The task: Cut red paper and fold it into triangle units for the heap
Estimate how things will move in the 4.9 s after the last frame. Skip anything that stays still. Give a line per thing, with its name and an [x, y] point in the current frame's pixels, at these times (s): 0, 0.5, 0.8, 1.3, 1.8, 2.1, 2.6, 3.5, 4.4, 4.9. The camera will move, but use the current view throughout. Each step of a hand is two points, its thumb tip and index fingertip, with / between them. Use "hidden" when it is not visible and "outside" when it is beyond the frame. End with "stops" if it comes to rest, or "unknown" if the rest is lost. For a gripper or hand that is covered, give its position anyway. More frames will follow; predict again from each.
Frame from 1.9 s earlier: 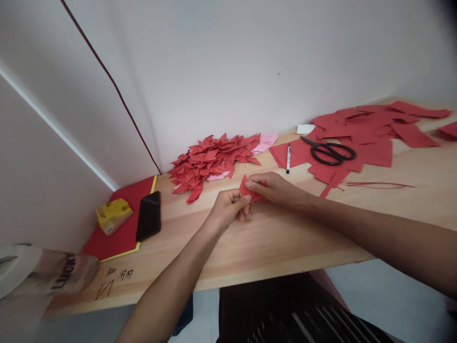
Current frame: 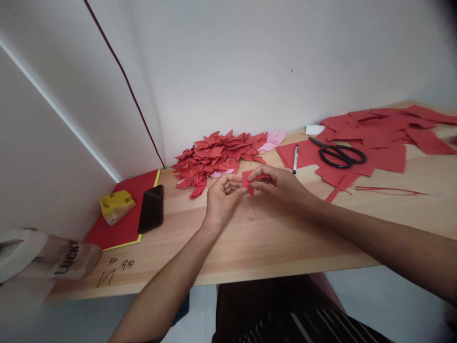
left hand: [251, 189]/[241, 181] [245, 185]/[245, 181] [244, 186]/[247, 185] [248, 187]/[246, 183] [248, 186]/[247, 183] [248, 185]/[247, 183] [248, 184]/[248, 183] [245, 181]/[247, 185] [246, 185]/[251, 187] [254, 188]/[250, 189]

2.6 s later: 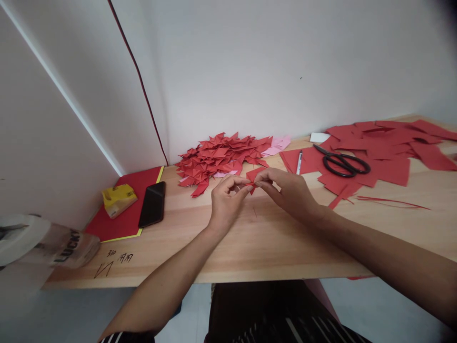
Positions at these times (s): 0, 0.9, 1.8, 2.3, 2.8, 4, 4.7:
small folded red paper unit: [253, 177] [252, 177] [253, 180] [258, 187] [250, 177] [248, 179] [249, 183]
left hand: [252, 185]/[252, 185] [249, 183]/[250, 187] [250, 187]/[255, 189] [257, 190]/[253, 191] [245, 185]/[245, 189] [248, 188]/[241, 184] [248, 189]/[243, 199]
right hand: [259, 181]/[257, 187] [258, 184]/[254, 187] [258, 178]/[256, 175] [257, 179]/[256, 176] [257, 175]/[257, 182] [249, 189]/[256, 193] [249, 192]/[256, 196]

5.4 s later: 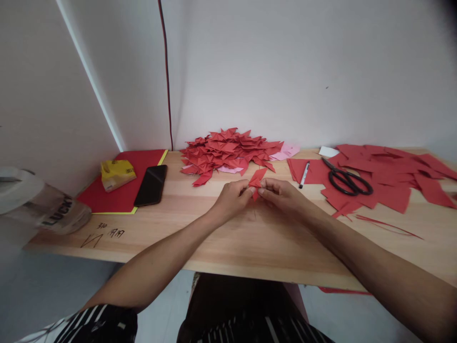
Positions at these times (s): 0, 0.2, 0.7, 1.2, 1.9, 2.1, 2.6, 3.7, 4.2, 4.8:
left hand: [253, 190]/[248, 200] [254, 190]/[250, 200] [251, 187]/[249, 193] [255, 187]/[255, 195] [253, 191]/[253, 199] [259, 195]/[253, 198] [255, 192]/[251, 199] [255, 194]/[246, 202] [254, 193]/[247, 202] [257, 192]/[250, 186]
right hand: [257, 192]/[264, 198] [257, 192]/[263, 198] [258, 188]/[261, 184] [259, 185]/[261, 187] [259, 187]/[261, 191] [260, 189]/[263, 192] [257, 189]/[260, 194] [255, 195]/[256, 201] [255, 194]/[258, 201] [257, 191]/[261, 203]

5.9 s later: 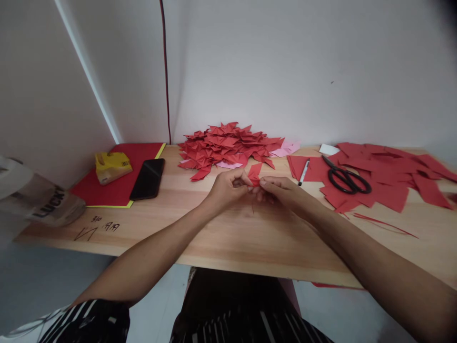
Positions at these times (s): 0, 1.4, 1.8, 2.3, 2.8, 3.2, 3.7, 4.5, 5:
right hand: [256, 182]/[255, 196] [258, 188]/[263, 200] [256, 191]/[261, 202] [256, 191]/[261, 202] [258, 193]/[257, 202] [258, 192]/[257, 203] [257, 193]/[256, 201] [256, 192]/[258, 203] [256, 184]/[258, 200]

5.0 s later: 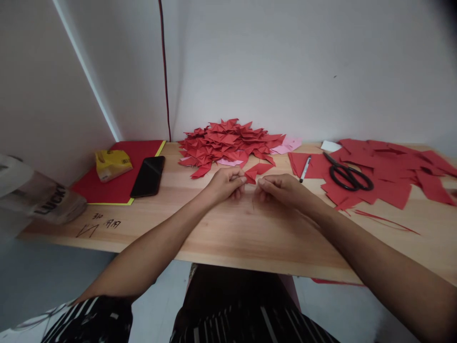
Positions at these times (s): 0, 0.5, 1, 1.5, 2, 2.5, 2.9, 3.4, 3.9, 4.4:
small folded red paper unit: [256, 171] [256, 179] [259, 177] [256, 182] [255, 181] [254, 180] [252, 184] stops
left hand: [248, 179]/[245, 184] [248, 184]/[244, 191] [241, 171]/[236, 179] [247, 179]/[251, 183] [251, 179]/[256, 180] [252, 180]/[254, 178] [252, 180]/[253, 177] [251, 181]/[250, 179] [250, 183]/[252, 182] [247, 180]/[251, 178]
right hand: [257, 181]/[259, 197] [265, 178]/[261, 174] [272, 175]/[266, 167] [260, 182]/[254, 173] [255, 181]/[251, 174] [255, 181]/[256, 179] [254, 181]/[261, 181] [256, 182]/[258, 185] stops

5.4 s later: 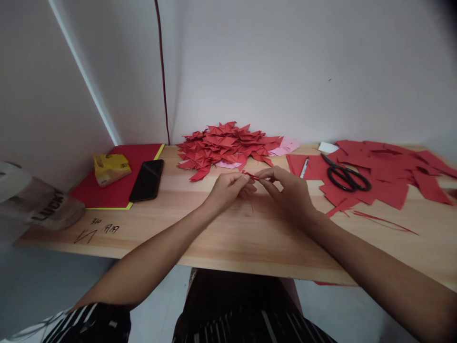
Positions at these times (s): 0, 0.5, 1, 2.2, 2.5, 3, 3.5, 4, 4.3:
left hand: [250, 176]/[257, 184] [250, 175]/[255, 189] [245, 179]/[252, 193] [248, 181]/[252, 196] [251, 185]/[251, 197] [251, 188]/[252, 198] [249, 187]/[248, 199] stops
right hand: [262, 180]/[258, 179] [258, 184]/[254, 186] [258, 184]/[253, 187] [255, 181]/[258, 183] [258, 181]/[259, 183] [256, 184]/[260, 184] [253, 185]/[260, 194] stops

